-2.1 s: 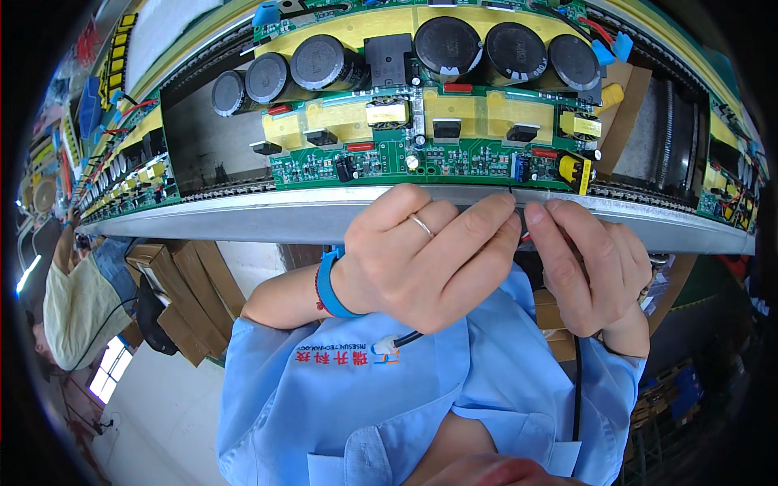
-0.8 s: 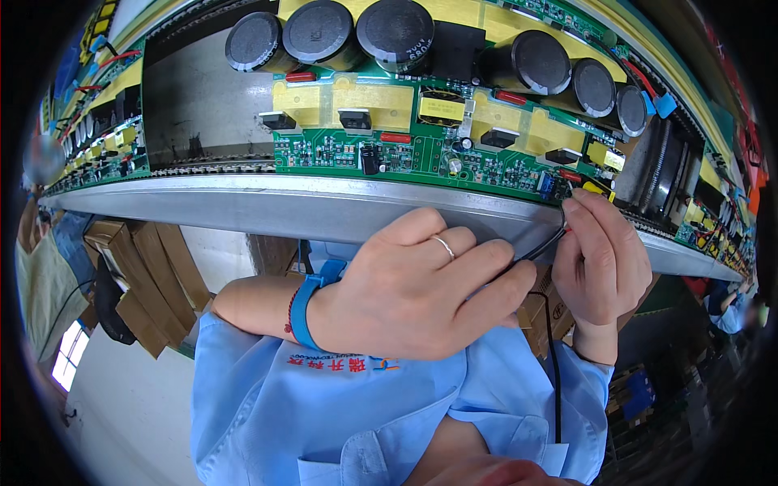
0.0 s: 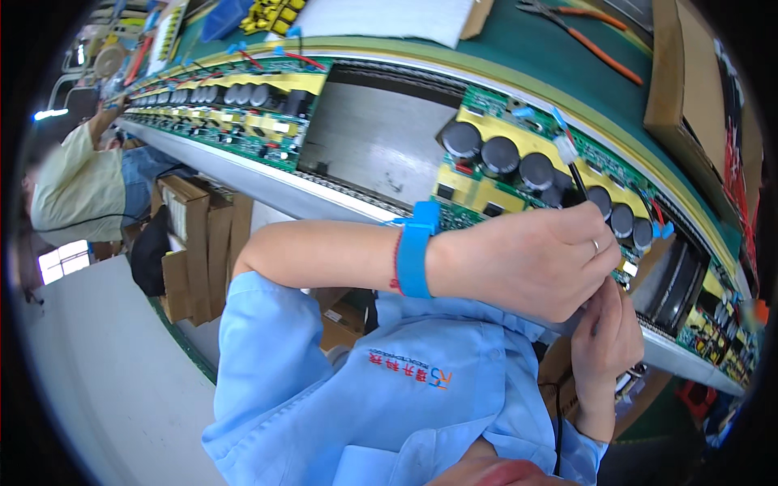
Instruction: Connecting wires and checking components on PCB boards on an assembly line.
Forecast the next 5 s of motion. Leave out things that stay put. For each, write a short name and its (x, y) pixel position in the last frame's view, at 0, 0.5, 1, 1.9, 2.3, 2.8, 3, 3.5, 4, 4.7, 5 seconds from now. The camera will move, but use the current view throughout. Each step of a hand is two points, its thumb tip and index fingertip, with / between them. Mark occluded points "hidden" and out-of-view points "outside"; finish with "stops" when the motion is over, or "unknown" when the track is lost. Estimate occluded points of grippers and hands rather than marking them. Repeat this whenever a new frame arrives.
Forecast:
green circuit board with black capacitors: (547, 194) (547, 194) (547, 194) (547, 194) (547, 194) (547, 194) (547, 194) (547, 194) (547, 194) (604, 230) (625, 234)
black cable with white plug and red lead: (581, 192) (589, 240) (574, 218) (571, 209) (576, 220) (576, 222) (572, 218) (571, 215) (574, 221) (647, 278) (647, 278)
small yellow and black transformer: hidden hidden hidden (499, 165) (524, 246) hidden hidden hidden (519, 256) hidden hidden
left hand: (564, 262)/(577, 243) (548, 225)/(574, 208) outside (451, 116)/(463, 55) (498, 251)/(527, 236) (495, 253)/(531, 236) (503, 257)/(538, 236) (501, 255)/(533, 235) (501, 255)/(533, 238) (558, 280)/(586, 271) (582, 287)/(607, 273)
right hand: (604, 294)/(609, 267) (598, 294)/(600, 258) (597, 298)/(593, 269) (605, 345)/(615, 337) (619, 328)/(627, 314) (648, 274)/(648, 271) (643, 262)/(644, 260) stops

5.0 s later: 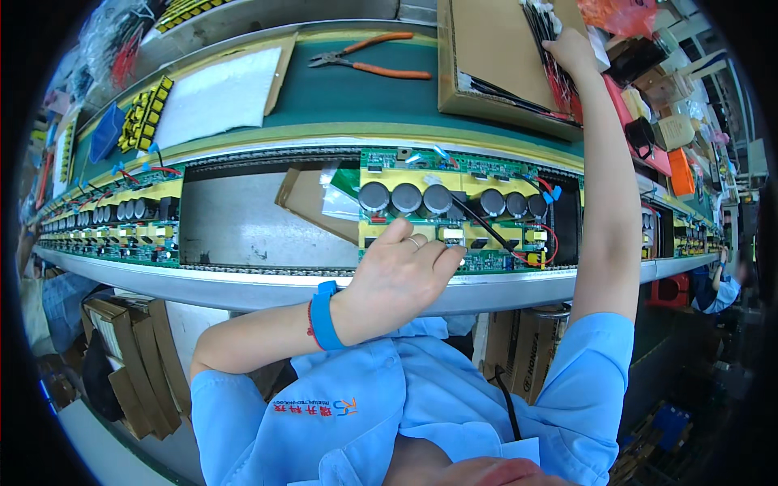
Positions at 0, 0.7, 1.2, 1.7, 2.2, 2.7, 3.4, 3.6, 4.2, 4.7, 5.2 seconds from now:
black cable with white plug and red lead: (553, 55) (539, 103) (475, 149) (340, 372) (398, 437) (389, 437) (415, 411) (422, 409) (428, 412) (465, 406) (502, 394)
left hand: (439, 272)/(454, 249) (437, 207)/(462, 167) (422, 263)/(429, 237) (368, 297)/(375, 286) (409, 354)/(423, 348) (406, 329)/(419, 327) (395, 307)/(403, 289) (396, 309)/(403, 290) (396, 309)/(402, 289) (400, 316)/(415, 294) (406, 325)/(422, 308)
right hand: (541, 37)/(557, 37) (503, 103)/(495, 87) (425, 180)/(425, 168) (450, 306)/(426, 281) (438, 345)/(434, 325) (449, 343)/(443, 327) (439, 294)/(434, 283) (438, 294)/(431, 285) (441, 293)/(432, 281) (446, 278)/(437, 267) (445, 274)/(434, 259)

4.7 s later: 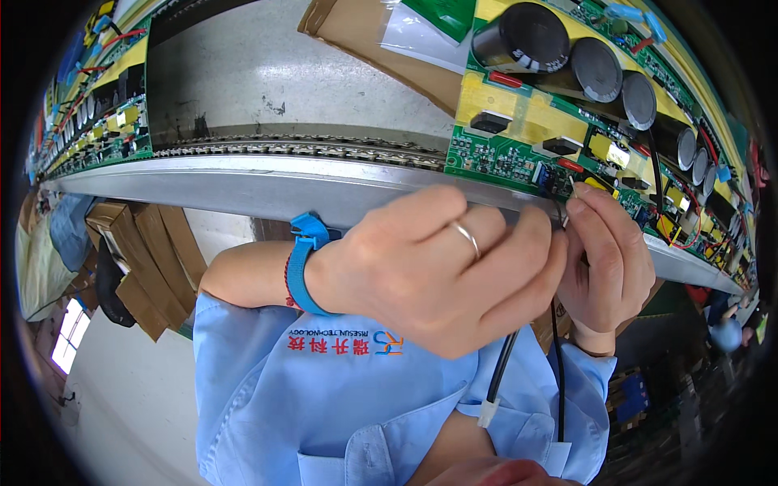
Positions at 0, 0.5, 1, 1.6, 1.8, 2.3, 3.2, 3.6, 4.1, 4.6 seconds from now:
green circuit board with black capacitors: (622, 140) (622, 140) (622, 140) (622, 140) (622, 140) (622, 140) (622, 140) (666, 180) (709, 205) (732, 257)
green circuit board with black capacitors: (103, 109) (103, 109) (103, 109) (103, 109) (103, 109) (103, 109) (103, 109) (103, 109) (103, 109) (142, 91)
black cable with white plug and red lead: (509, 340) (552, 344) (618, 298) (632, 274) (628, 277) (628, 278) (604, 126) (604, 126) hidden hidden
left hand: (500, 254)/(540, 232) (505, 270)/(544, 262) (554, 276)/(587, 242) (572, 270)/(578, 247) (569, 269)/(588, 241) (570, 270)/(595, 240) (431, 109)/(476, 73) (450, 143)/(518, 93) (492, 110)/(558, 64) (100, 159)/(95, 153)
right hand: (572, 207)/(576, 194) (574, 200)/(577, 181) (674, 242)/(682, 213) (647, 153)/(654, 141) (644, 158)/(654, 144) (641, 157)/(645, 142) (677, 178)/(680, 142) (492, 255)/(478, 223) (605, 228)/(591, 176) (672, 237)/(668, 203)

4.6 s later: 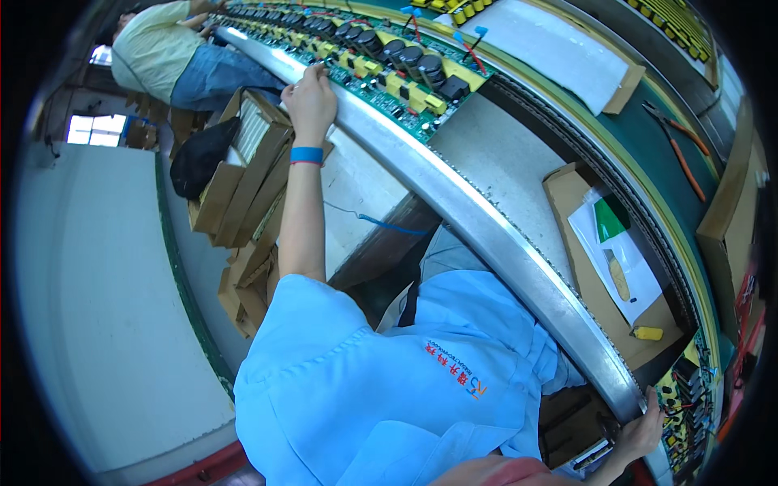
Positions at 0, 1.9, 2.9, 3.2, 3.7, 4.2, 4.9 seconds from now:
green circuit board with black capacitors: (395, 79) (616, 267) stops
black cable with white plug and red lead: hidden hidden (700, 397) (694, 389) (692, 354) (579, 338) (541, 399)
small yellow and black transformer: hidden (445, 3) (636, 342) hidden hidden hidden (631, 350)
left hand: (324, 76)/(323, 67) (440, 9)/outside (612, 347)/(636, 347) (627, 360)/(653, 356) (641, 376)/(648, 364) (596, 363)/(602, 359) (578, 355)/(600, 348)

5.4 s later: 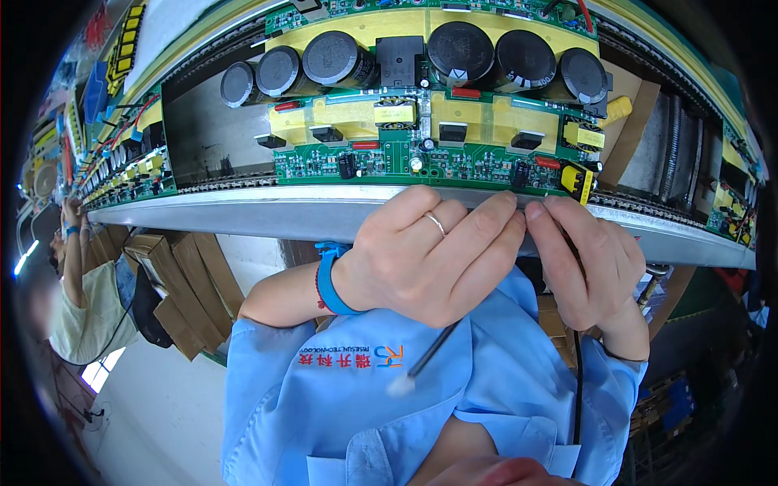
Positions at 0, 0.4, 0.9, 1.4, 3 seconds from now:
black cable with white plug and red lead: (444, 337) (445, 338) (487, 259) (476, 265) (445, 87)
left hand: (486, 239)/(511, 209) (489, 232)/(513, 196) (466, 325)/(469, 274) (451, 323)/(478, 272) (121, 72)/(116, 57)
right hand: (546, 223)/(539, 203) (549, 213)/(546, 197) (544, 201)/(532, 185) (548, 199)/(533, 188) (623, 255)/(631, 224)

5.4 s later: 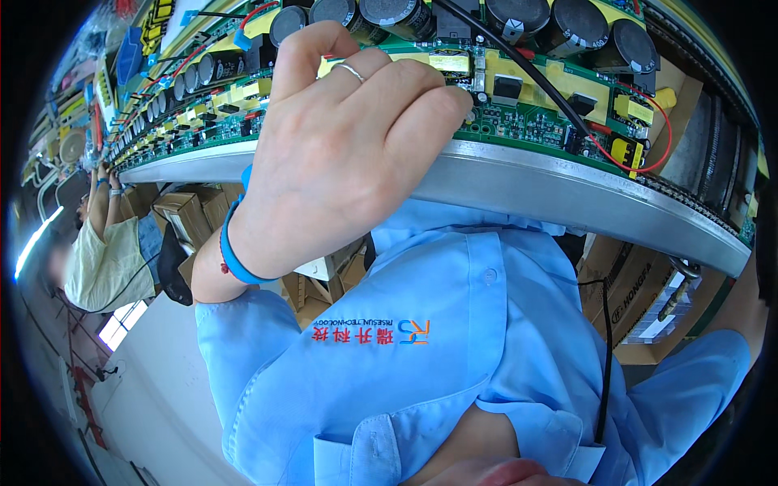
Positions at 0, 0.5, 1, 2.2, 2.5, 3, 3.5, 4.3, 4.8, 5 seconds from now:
green circuit board with black capacitors: (474, 61) (472, 56) (611, 67) (624, 92) stops
black cable with white plug and red lead: hidden hidden hidden (418, 238) (539, 200) (542, 180) (549, 181) (568, 166) (554, 213) (558, 213)
small yellow and black transformer: (467, 115) hidden hidden (606, 145) stops
left hand: (419, 126)/(443, 104) (430, 130)/(455, 107) (590, 150)/(592, 139) (467, 188)/(474, 162) (514, 218)/(531, 202) (511, 197)/(531, 169) (519, 200)/(531, 174) (525, 189)/(546, 155) (493, 239)/(537, 224) (486, 241)/(531, 230)

